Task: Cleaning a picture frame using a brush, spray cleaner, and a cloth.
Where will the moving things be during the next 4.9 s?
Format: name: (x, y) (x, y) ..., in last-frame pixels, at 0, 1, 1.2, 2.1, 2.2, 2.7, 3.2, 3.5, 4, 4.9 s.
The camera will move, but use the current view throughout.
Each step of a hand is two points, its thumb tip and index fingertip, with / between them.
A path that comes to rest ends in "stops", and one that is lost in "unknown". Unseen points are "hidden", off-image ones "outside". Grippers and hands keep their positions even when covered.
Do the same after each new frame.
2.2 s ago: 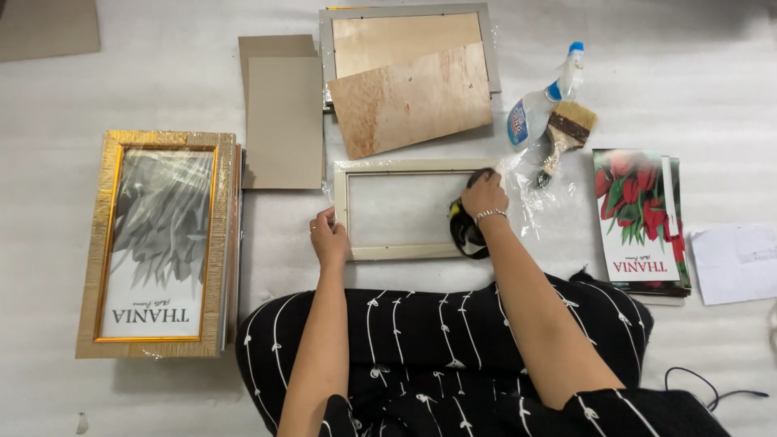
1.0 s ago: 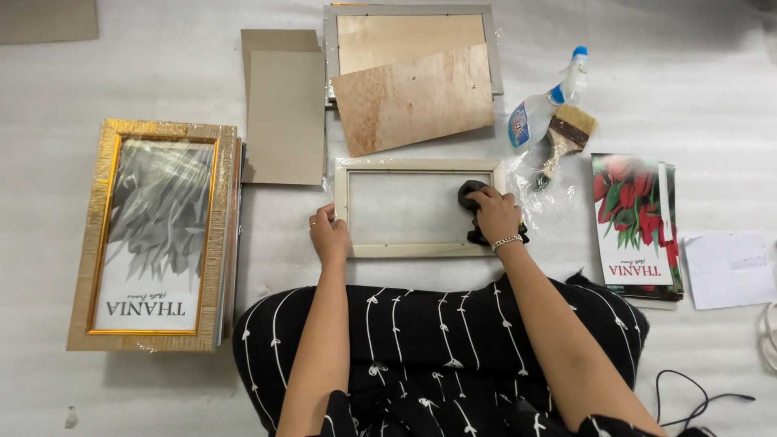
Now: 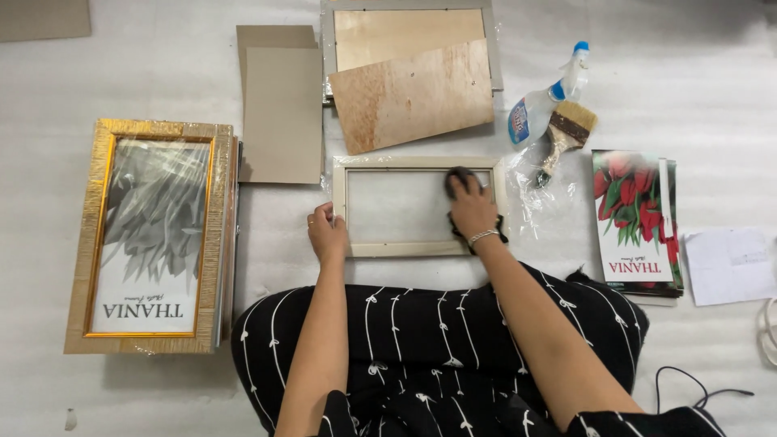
black and yellow cloth: (470, 209) (381, 210) (376, 201) (484, 211) (479, 211) (405, 214) (395, 220) (472, 218) (409, 213) (479, 223)
right hand: (458, 203)/(453, 179) (358, 205)/(351, 184) (353, 192)/(347, 173) (473, 197)/(479, 179) (468, 197)/(479, 179) (379, 200)/(395, 178) (380, 211)/(366, 201) (469, 201)/(464, 183) (395, 199)/(387, 182) (472, 208)/(454, 192)

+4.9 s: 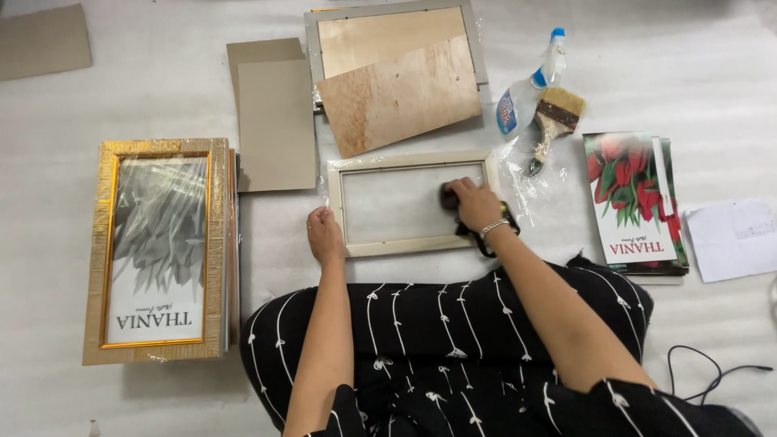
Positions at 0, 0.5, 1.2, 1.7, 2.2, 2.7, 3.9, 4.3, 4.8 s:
black and yellow cloth: (476, 216) (392, 223) (448, 216) (418, 220) (488, 219) (468, 208) (398, 209) (386, 194) (445, 212)
right hand: (467, 201)/(448, 187) (373, 222)/(357, 224) (423, 216)/(411, 222) (393, 220)/(381, 228) (466, 209)/(457, 205) (458, 203)/(443, 187) (383, 206)/(365, 201) (371, 185)/(356, 180) (433, 205)/(414, 200)

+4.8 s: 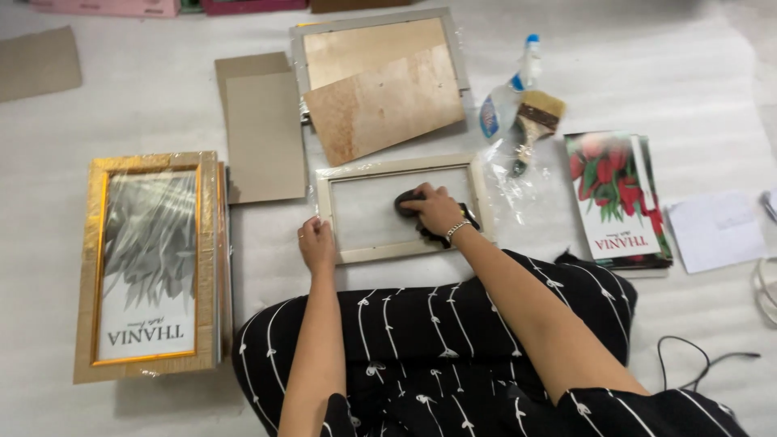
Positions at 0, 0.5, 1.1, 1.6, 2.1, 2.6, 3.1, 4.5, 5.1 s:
black and yellow cloth: (435, 217) (469, 204) (450, 221) (560, 203) (555, 211) stops
plywood backing board: (385, 104) (385, 104) (385, 104) (385, 104) (385, 104) (393, 94) (409, 194) (421, 137) (395, 91)
grey cardboard sheet: (266, 137) (266, 137) (266, 137) (266, 137) (266, 137) (266, 137) (266, 137) (266, 131) (277, 151)
clear plastic sheet: (520, 183) (520, 183) (520, 183) (520, 183) (520, 183) (520, 183) (524, 177) (550, 168) (550, 168)
left hand: (329, 225)/(322, 220) (345, 232)/(316, 215) (349, 236)/(319, 217) (344, 233)/(320, 216) (334, 193)/(320, 177) (329, 123)/(327, 121) (334, 211)/(334, 210) (284, 187)/(283, 193) (298, 209)/(286, 210)
right hand: (422, 210)/(403, 206) (462, 195)/(452, 177) (447, 215)/(430, 201) (562, 191)/(568, 174) (480, 210)/(480, 194) (484, 209)/(484, 193) (511, 194)/(507, 188) (497, 153)/(497, 146) (460, 121)/(479, 118)

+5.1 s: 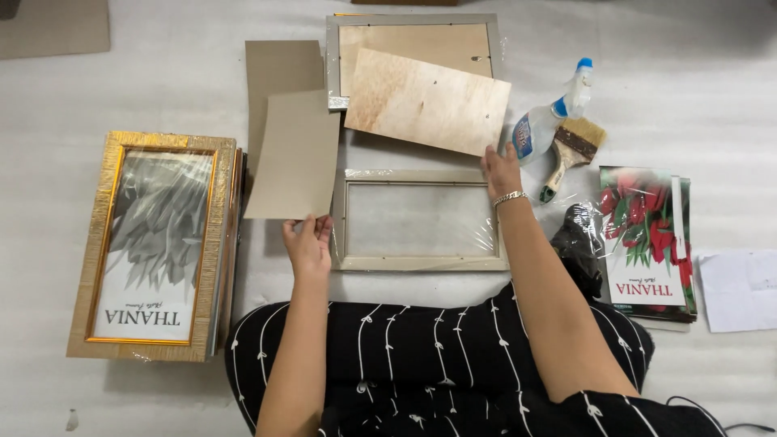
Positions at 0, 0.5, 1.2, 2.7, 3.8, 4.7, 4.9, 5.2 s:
plywood backing board: (426, 102) (421, 110) (421, 110) (408, 206) (337, 127) (344, 116) (341, 120) (336, 123)
grey cardboard sheet: (295, 154) (368, 197) (412, 220) (424, 236) stops
clear plastic sheet: (597, 221) (597, 221) (597, 221) (571, 224) (414, 225) stops
left hand: (309, 215)/(297, 215) (305, 260)/(302, 248) (351, 239)/(348, 216) (335, 236)/(315, 216) (301, 176)/(279, 173) (339, 195)/(317, 184) (314, 175)/(294, 182) (279, 165)/(281, 162)
right hand: (491, 142)/(511, 140) (477, 184)/(471, 181) (448, 233)/(455, 209) (558, 227)/(584, 216) (477, 235)/(488, 221) (420, 261)/(414, 249) (425, 256)/(417, 250) (463, 235)/(454, 227)

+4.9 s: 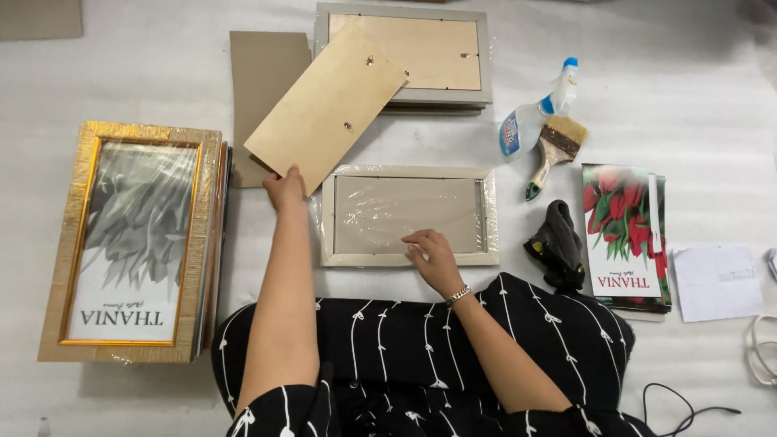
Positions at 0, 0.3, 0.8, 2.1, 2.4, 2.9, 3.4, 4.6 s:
plywood backing board: (325, 109) (321, 111) (446, 215) (409, 213) (404, 215) stops
left hand: (296, 165)/(275, 172) (260, 153)/(262, 151) (365, 218)/(360, 207) (345, 230)/(339, 194) (344, 235)/(338, 204) (359, 242)/(337, 209) (425, 280)/(439, 257) (337, 237)/(305, 217)
right hand: (410, 249)/(402, 242) (448, 228)/(440, 220) (525, 211)/(530, 205) (448, 217)/(487, 208) (445, 225)/(482, 207) (456, 247)/(478, 209) (462, 245)/(472, 223) (471, 238)/(488, 226)

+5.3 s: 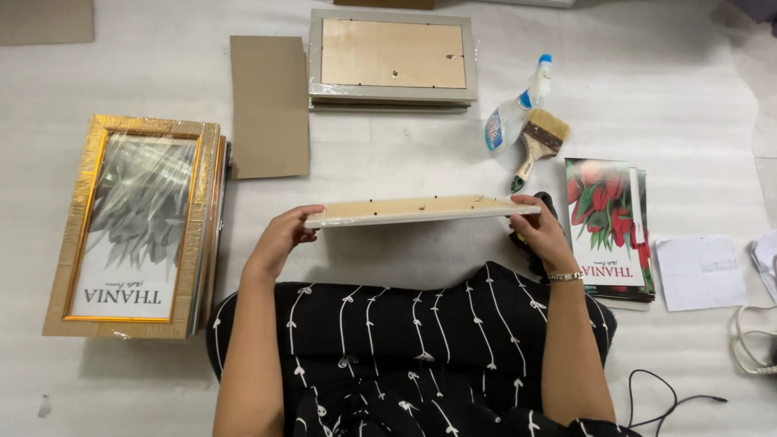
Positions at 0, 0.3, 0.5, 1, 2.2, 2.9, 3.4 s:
cream picture frame: (422, 211) (424, 211) (421, 221) (416, 225) (132, 228) (153, 210) (153, 210)
plywood backing board: (422, 206) (419, 207) (421, 216) (416, 222) (135, 226) (153, 207) (153, 207)
left hand: (305, 230)/(323, 208) (328, 229)/(329, 200) (332, 226)/(338, 216) (320, 208)/(325, 219) (149, 308)/(119, 336) (308, 240)/(272, 219) (380, 255)/(367, 218)
right hand: (509, 215)/(514, 198) (495, 213)/(502, 190) (492, 208)/(493, 191) (542, 214)/(514, 218) (237, 138)/(237, 113) (447, 228)/(445, 222) (452, 238)/(465, 213)

